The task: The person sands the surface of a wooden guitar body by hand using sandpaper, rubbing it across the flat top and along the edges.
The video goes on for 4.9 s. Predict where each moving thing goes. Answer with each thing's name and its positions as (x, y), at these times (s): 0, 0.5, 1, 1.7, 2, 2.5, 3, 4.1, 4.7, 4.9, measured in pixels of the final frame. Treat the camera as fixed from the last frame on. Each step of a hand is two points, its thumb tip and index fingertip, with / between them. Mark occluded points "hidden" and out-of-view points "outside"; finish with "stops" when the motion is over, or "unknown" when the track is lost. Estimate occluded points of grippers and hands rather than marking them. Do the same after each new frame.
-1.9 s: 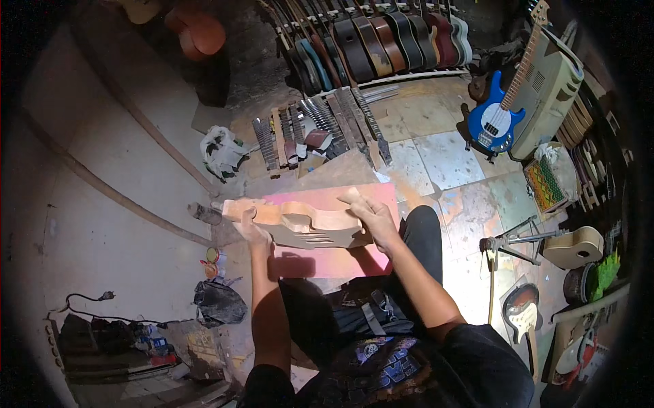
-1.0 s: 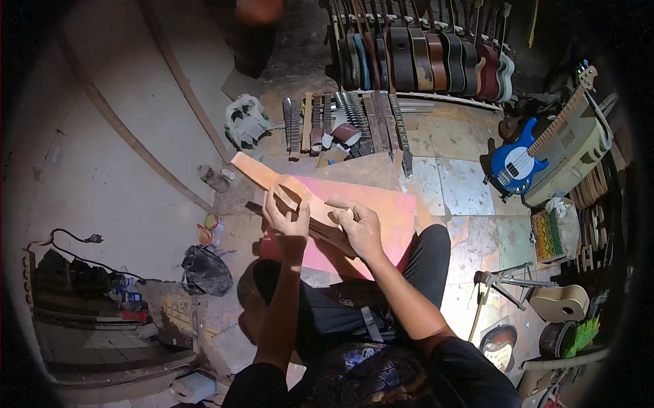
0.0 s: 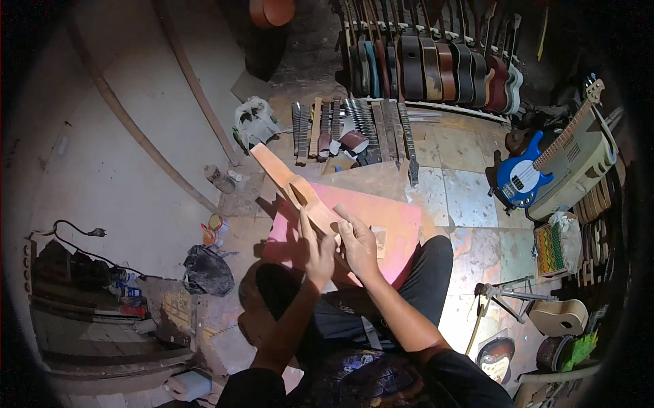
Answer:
small piece of sandpaper: (342, 226) (348, 220) (354, 242) (360, 242) (362, 252) (358, 206) (362, 195) (369, 194) (365, 198) (365, 205)
left hand: (328, 233)/(300, 212) (316, 227)/(308, 235) (299, 200)/(278, 183) (328, 203)/(317, 181) (340, 211)/(341, 190) (346, 207)/(338, 183) (352, 202)/(338, 183) (351, 204)/(342, 176) (351, 206)/(340, 184) (353, 205)/(340, 186)
right hand: (340, 222)/(336, 213) (355, 223)/(341, 224) (357, 253)/(353, 243) (365, 242)/(366, 241) (365, 255)/(367, 247) (359, 204)/(367, 207) (357, 198)/(367, 199) (359, 191)/(370, 192) (359, 194)/(371, 199) (360, 201)/(370, 206)

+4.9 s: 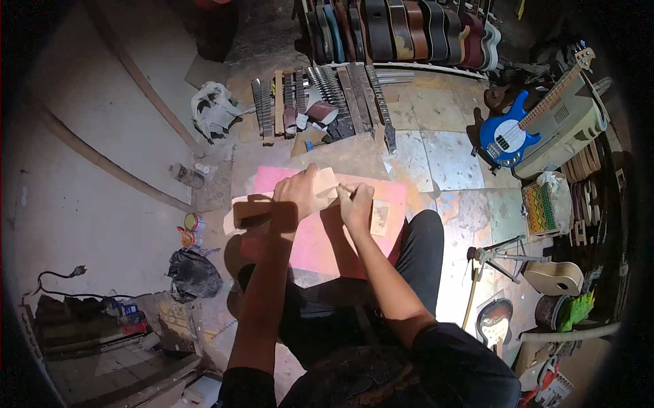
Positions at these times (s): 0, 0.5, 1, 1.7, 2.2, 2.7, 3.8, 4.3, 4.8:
right hand: (337, 186)/(349, 190) (348, 179)/(356, 189) (343, 179)/(351, 187) (334, 188)/(344, 189) (334, 180)/(345, 184) (340, 192)/(352, 196) (338, 190)/(348, 196) (335, 182)/(343, 185) (343, 199)/(348, 190)

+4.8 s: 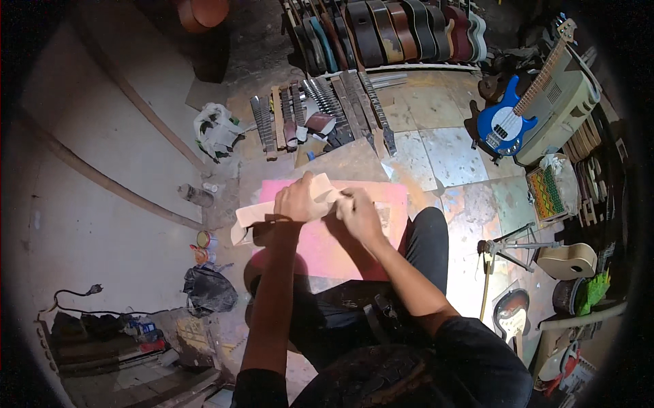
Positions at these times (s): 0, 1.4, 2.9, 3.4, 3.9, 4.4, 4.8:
small piece of sandpaper: (340, 197) (338, 202) (331, 203) (334, 199) (335, 200) (335, 184) (349, 197)
right hand: (341, 203)/(345, 195) (345, 225)/(337, 197) (335, 220)/(330, 199) (338, 214)/(331, 193) (341, 221)/(333, 199) (339, 199)/(334, 180) (351, 205)/(346, 186)

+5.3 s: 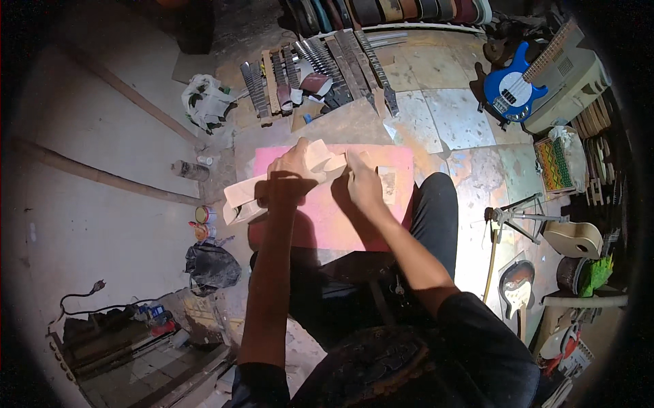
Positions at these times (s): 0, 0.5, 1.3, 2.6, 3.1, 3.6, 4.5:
left hand: (323, 173)/(309, 149) (323, 172)/(308, 147) (329, 170)/(308, 153) (317, 176)/(305, 155) (321, 169)/(304, 155) (313, 163)/(303, 150) (314, 171)/(303, 149)

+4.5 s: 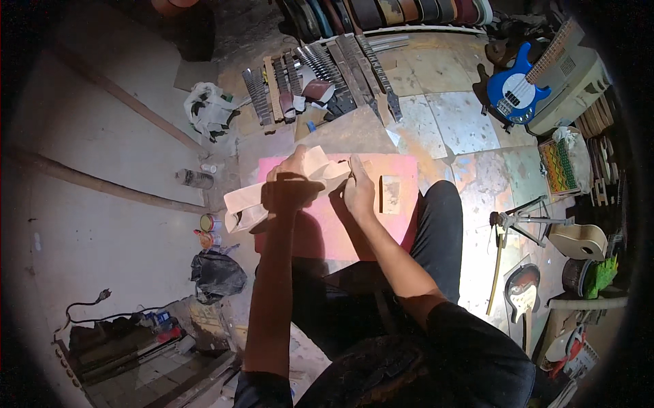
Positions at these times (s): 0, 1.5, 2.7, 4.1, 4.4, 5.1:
unfinished wooden guitar body: (288, 189) (289, 189) (293, 189) (305, 236) (303, 233) (307, 207)
small piece of sandpaper: (354, 163) (352, 180) (357, 172) (361, 209) (359, 207) (362, 202)
left hand: (317, 186)/(306, 163) (325, 178)/(306, 161) (328, 182)/(310, 168) (328, 247)/(326, 230) (330, 246)/(323, 222) (328, 212)/(320, 189)
right hand: (355, 183)/(352, 159) (355, 191)/(348, 177) (358, 184)/(353, 171) (372, 220)/(353, 209) (370, 221)/(354, 206) (364, 223)/(362, 202)

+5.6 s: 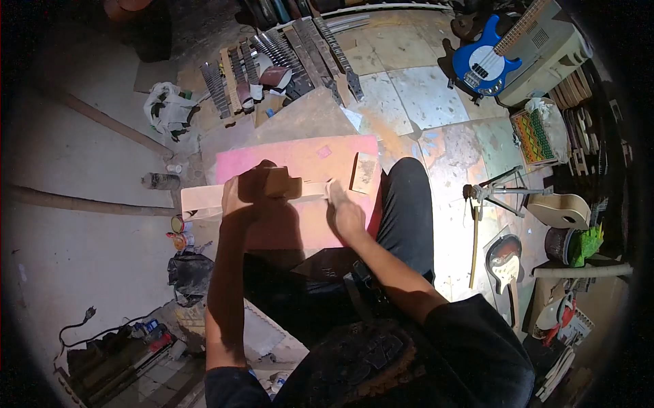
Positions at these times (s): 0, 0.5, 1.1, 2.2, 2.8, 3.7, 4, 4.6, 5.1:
right hand: (335, 205)/(334, 186) (342, 200)/(336, 182) (331, 204)/(324, 187) (328, 210)/(323, 194) (339, 197)/(338, 178) (332, 209)/(329, 189) (339, 205)/(337, 188) stops

